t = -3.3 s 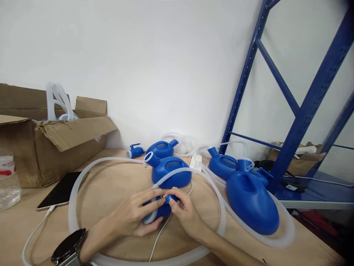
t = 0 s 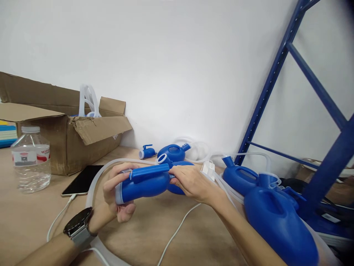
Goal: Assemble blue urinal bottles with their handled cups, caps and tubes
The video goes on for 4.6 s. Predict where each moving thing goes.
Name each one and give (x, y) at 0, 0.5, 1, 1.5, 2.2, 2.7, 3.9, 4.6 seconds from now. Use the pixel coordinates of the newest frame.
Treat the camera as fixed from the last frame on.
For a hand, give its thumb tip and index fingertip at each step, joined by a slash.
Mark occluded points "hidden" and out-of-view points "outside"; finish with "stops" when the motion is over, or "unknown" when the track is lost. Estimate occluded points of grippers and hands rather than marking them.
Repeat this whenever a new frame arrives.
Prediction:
blue handled cup: (144, 185) (159, 171) (161, 174) (164, 177) (162, 175) (154, 162) (157, 167) (159, 174)
left hand: (134, 196)/(131, 168) (151, 167)/(145, 151) (157, 166)/(156, 174) (160, 184)/(161, 168) (160, 171)/(156, 174) (149, 160)/(147, 166) (152, 164)/(149, 166) (155, 170)/(153, 164)
right hand: (169, 179)/(166, 176) (175, 173)/(172, 167) (178, 178)/(179, 176) (180, 178)/(182, 177) (182, 175)/(181, 175) (181, 162)/(180, 170) (181, 174)/(183, 182) (177, 177)/(180, 175)

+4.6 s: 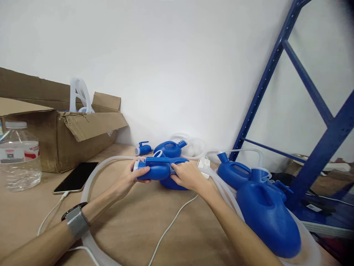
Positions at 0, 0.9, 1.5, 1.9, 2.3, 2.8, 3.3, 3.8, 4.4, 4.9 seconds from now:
blue handled cup: (154, 171) (156, 171) (147, 161) (146, 162) (146, 162) (144, 160) (143, 160) (144, 162) (134, 160) (133, 160)
translucent tube with cap: (100, 253) (97, 245) (99, 249) (99, 251) (102, 254) (109, 260) (110, 260) (111, 259) (89, 262) (89, 263)
left hand: (150, 166)/(148, 161) (152, 174)/(147, 164) (142, 156)/(141, 153) (142, 157)/(141, 154) (141, 155)/(141, 155) (142, 157)/(139, 154) (139, 155)/(140, 150) (141, 156)/(141, 151) (159, 176)/(162, 180) (157, 173)/(158, 180)
right hand: (172, 173)/(175, 171) (172, 174)/(172, 171) (171, 163)/(166, 166) (169, 165)/(165, 171) (167, 164)/(166, 173) (162, 165)/(164, 175) (163, 164)/(163, 174) (167, 168)/(166, 160) (157, 175)/(159, 182) (159, 172)/(157, 169)

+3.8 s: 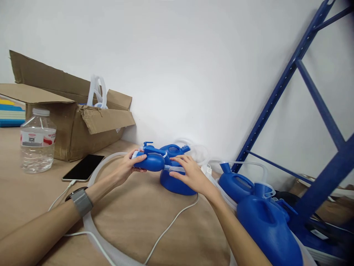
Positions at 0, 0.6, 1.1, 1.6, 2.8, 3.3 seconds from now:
blue handled cup: (150, 161) (141, 157) (140, 158) (145, 157) (141, 158) (147, 156)
translucent tube with cap: (111, 251) (90, 250) (90, 251) (90, 252) (90, 253) (91, 250)
left hand: (148, 155)/(148, 150) (163, 177)/(165, 181) (161, 173)/(160, 181) (160, 175)/(158, 185) (161, 170)/(161, 178) (154, 162)/(152, 162)
right hand: (171, 170)/(171, 162) (161, 176)/(162, 183) (163, 173)/(161, 170) (161, 175)/(162, 174) (165, 175)/(158, 165) (168, 175)/(162, 166)

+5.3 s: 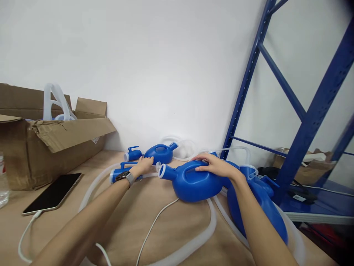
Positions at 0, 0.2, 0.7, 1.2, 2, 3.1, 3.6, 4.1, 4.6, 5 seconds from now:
translucent tube with cap: hidden (175, 251) (180, 250) outside (161, 265) (167, 259) (168, 262) (179, 257) (173, 264) (201, 242)
blue urinal bottle: (196, 182) (197, 183) (196, 186) (189, 185) (189, 185) (192, 187) (192, 188) (189, 189) stops
right hand: (195, 168)/(191, 161) (195, 171)/(190, 163) (196, 174)/(192, 167) (190, 173)/(187, 166) (185, 173)/(180, 165) (186, 175)/(182, 169) (184, 176)/(181, 170) (186, 177)/(182, 172) stops

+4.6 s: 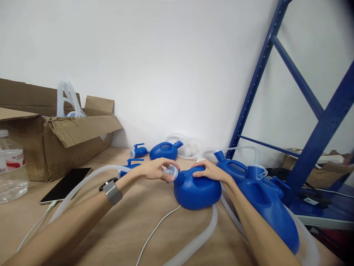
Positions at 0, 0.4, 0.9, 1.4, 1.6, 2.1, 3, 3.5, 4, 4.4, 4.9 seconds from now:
translucent tube with cap: (180, 258) (207, 239) (196, 245) (196, 250) (196, 252) (196, 255) (197, 255) (194, 253) (196, 246) (190, 247) (165, 222)
blue urinal bottle: (197, 188) (197, 189) (198, 189) (198, 189) (198, 191) (198, 193) (198, 194) (199, 196) (199, 194) (208, 172) (216, 147)
left hand: (177, 180)/(180, 172) (176, 181)/(181, 166) (179, 178)/(166, 176) unknown
right hand: (192, 175)/(188, 172) (192, 176)/(189, 171) (190, 176)/(188, 170) (192, 176)/(188, 172) (190, 176)/(188, 172) (182, 176)/(189, 174) (181, 175)/(194, 179) (180, 177)/(193, 181) (182, 173)/(194, 178) (205, 154)/(203, 144) (229, 133)/(231, 126)

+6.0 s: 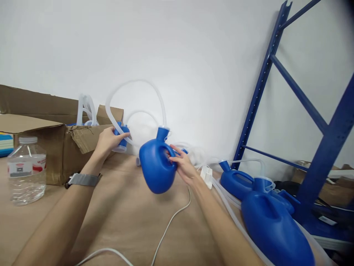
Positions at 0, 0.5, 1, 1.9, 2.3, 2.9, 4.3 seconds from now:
blue handled cup: (124, 162) (113, 154) (112, 163) (107, 155) (105, 152) stops
translucent tube with cap: (108, 107) (112, 135) (115, 140) (122, 142) (141, 167) (140, 162) (147, 142)
blue urinal bottle: (158, 165) (134, 167) (138, 168) (121, 169) (121, 168) (122, 157) (121, 163)
right hand: (169, 158)/(171, 145) (143, 164)/(147, 150) (146, 163)/(154, 152) (155, 166)/(156, 158) (149, 164)/(147, 153) (162, 159)/(163, 157) unknown

